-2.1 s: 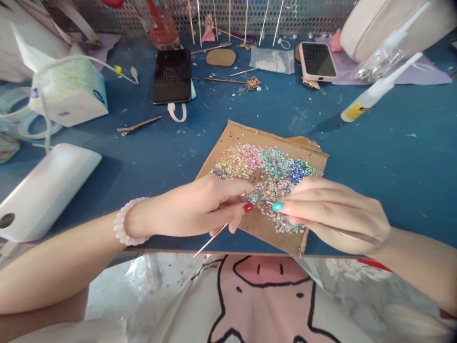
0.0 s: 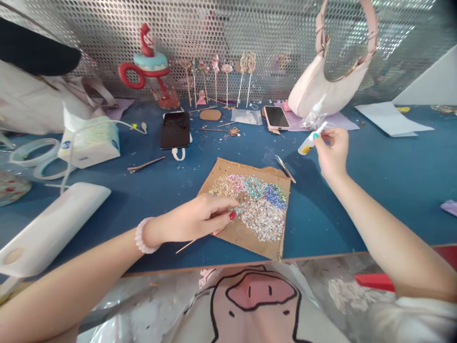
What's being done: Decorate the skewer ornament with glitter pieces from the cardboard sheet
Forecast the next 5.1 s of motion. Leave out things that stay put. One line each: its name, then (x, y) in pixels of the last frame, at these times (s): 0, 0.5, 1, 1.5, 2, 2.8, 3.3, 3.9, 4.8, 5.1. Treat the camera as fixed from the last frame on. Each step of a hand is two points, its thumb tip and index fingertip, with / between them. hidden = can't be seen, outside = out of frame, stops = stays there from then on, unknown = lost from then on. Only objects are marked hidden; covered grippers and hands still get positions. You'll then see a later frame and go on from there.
glue bottle with yellow label: (311, 141) (313, 147) (308, 155) (308, 157) (309, 157) (314, 159) (312, 161) (310, 156) stops
thin coiled white tube: hidden (330, 123) (313, 132) (310, 132) (312, 132) (314, 137) (311, 139) (322, 129) (325, 127) (328, 125)
right hand: (317, 135)/(322, 129) (319, 133)/(312, 130) (309, 138)/(300, 138) (310, 142)/(303, 142) (311, 140)/(308, 141) (322, 137)/(313, 143) (314, 141)/(308, 146) (320, 135)/(315, 136) (325, 131)/(315, 133) (327, 132)/(317, 132)

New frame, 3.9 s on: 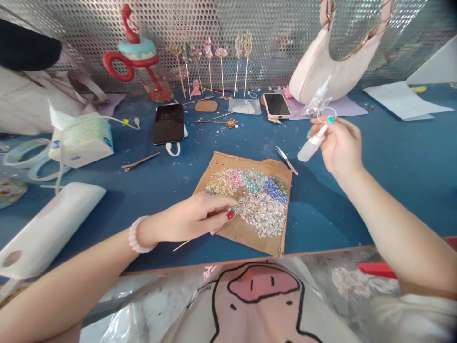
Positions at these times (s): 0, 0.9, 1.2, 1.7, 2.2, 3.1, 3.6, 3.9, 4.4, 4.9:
glue bottle with yellow label: (313, 145) (312, 148) (314, 146) (315, 148) (317, 151) (314, 150) (312, 150) (312, 149) (311, 147) (282, 181)
thin coiled white tube: (326, 114) (330, 111) (333, 109) (332, 113) (331, 123) (325, 117) (321, 120) (313, 136) (307, 142) (300, 149)
right hand: (325, 121)/(319, 123) (330, 116)/(319, 119) (332, 116)/(321, 118) (330, 119)/(321, 121) (331, 129)/(326, 130) (318, 121)/(315, 125) (319, 127)/(312, 128) (320, 145)/(315, 142) (308, 156)/(302, 149) (280, 195)/(272, 171)

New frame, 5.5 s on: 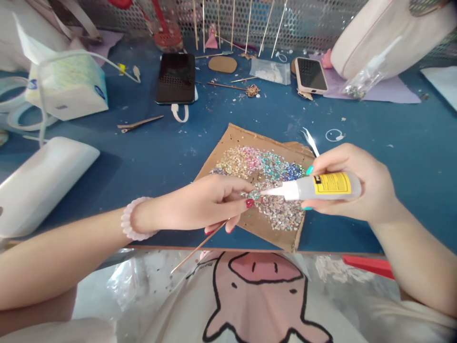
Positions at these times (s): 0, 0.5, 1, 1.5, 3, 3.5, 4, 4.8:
skewer ornament with jeweled head: (216, 231) (213, 240) (214, 241) (214, 240) stops
left hand: (248, 205)/(257, 209) (247, 211)/(257, 216) (255, 213)/(256, 225) (251, 215)/(253, 223) (252, 210)/(256, 222) (254, 212)/(257, 224) (251, 213)/(255, 226) (251, 214)/(254, 227)
right hand: (299, 209)/(309, 173) (298, 226)/(298, 191) (313, 200)/(288, 190) (335, 185)/(291, 183) (337, 178)/(293, 182) (333, 175)/(292, 183) (333, 174)/(292, 185) unknown

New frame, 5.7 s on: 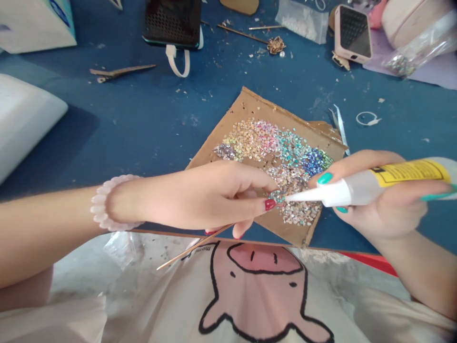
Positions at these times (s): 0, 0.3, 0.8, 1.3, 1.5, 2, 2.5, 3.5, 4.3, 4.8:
glue bottle with yellow label: hidden (374, 183) (372, 184) (410, 182) (431, 181) (386, 146) (374, 155) (377, 158) (382, 160) (383, 161)
left hand: (265, 205)/(272, 221) (266, 206)/(273, 222) (267, 206)/(272, 222) (266, 206)/(270, 222) (272, 205)/(271, 219) (282, 194)/(271, 207) (271, 197)/(271, 210) (260, 199)/(279, 208) (260, 199)/(281, 209) (263, 200)/(281, 210)

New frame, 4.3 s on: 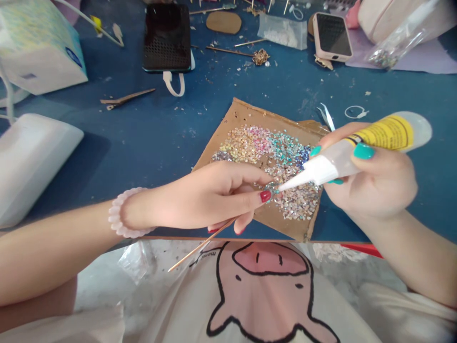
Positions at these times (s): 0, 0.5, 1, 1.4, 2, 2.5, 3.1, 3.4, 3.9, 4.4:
skewer ornament with jeweled head: (224, 228) (224, 227) (224, 228) (224, 227) (224, 227) (227, 223) (233, 206) (218, 192) (203, 147) (209, 153)
left hand: (257, 197)/(277, 205) (260, 199)/(278, 206) (259, 200)/(279, 208) (258, 200)/(278, 207) (262, 199)/(272, 209) (265, 194)/(268, 208) (264, 154)/(267, 161) (243, 108)/(248, 119) (204, 69)/(198, 88) (219, 77)/(213, 98)
right hand: (338, 151)/(330, 156) (337, 153)/(329, 155) (338, 152)/(326, 153) (343, 152)/(334, 147) (352, 143)/(337, 155) (383, 127)/(359, 127) (338, 150)/(349, 121) (310, 159)/(320, 123) (415, 73)/(434, 41) (370, 100)/(383, 85)

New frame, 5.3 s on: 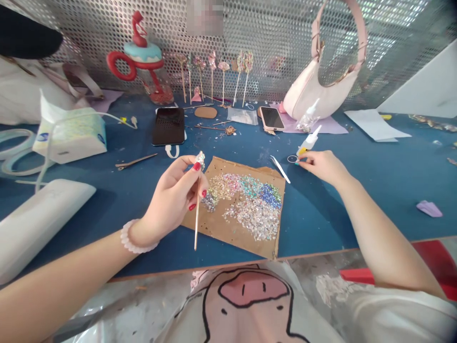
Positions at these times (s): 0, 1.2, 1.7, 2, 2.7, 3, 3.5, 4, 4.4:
skewer ornament with jeweled head: (198, 201) (220, 239) (223, 239) (222, 241) (221, 238) (221, 234) (221, 231) (219, 223) (219, 224)
thin coiled white tube: (293, 159) (229, 216) (230, 216) (233, 217) (234, 216) (236, 216) (236, 219) (245, 202) (244, 205)
left hand: (206, 163)/(201, 170) (244, 222)/(230, 223) (246, 221)/(231, 221) (246, 222)/(231, 221) (244, 220)/(231, 218) (243, 216)/(230, 214) (242, 216)/(235, 209) (235, 207)/(227, 208) (236, 209)/(230, 209)
right hand: (299, 163)/(297, 162) (241, 213)/(236, 213) (248, 210)/(238, 213) (249, 210)/(242, 215) (249, 209)/(243, 216) (253, 208)/(248, 215) (249, 213)/(251, 213) (261, 190)/(263, 189) (266, 186)/(269, 185)

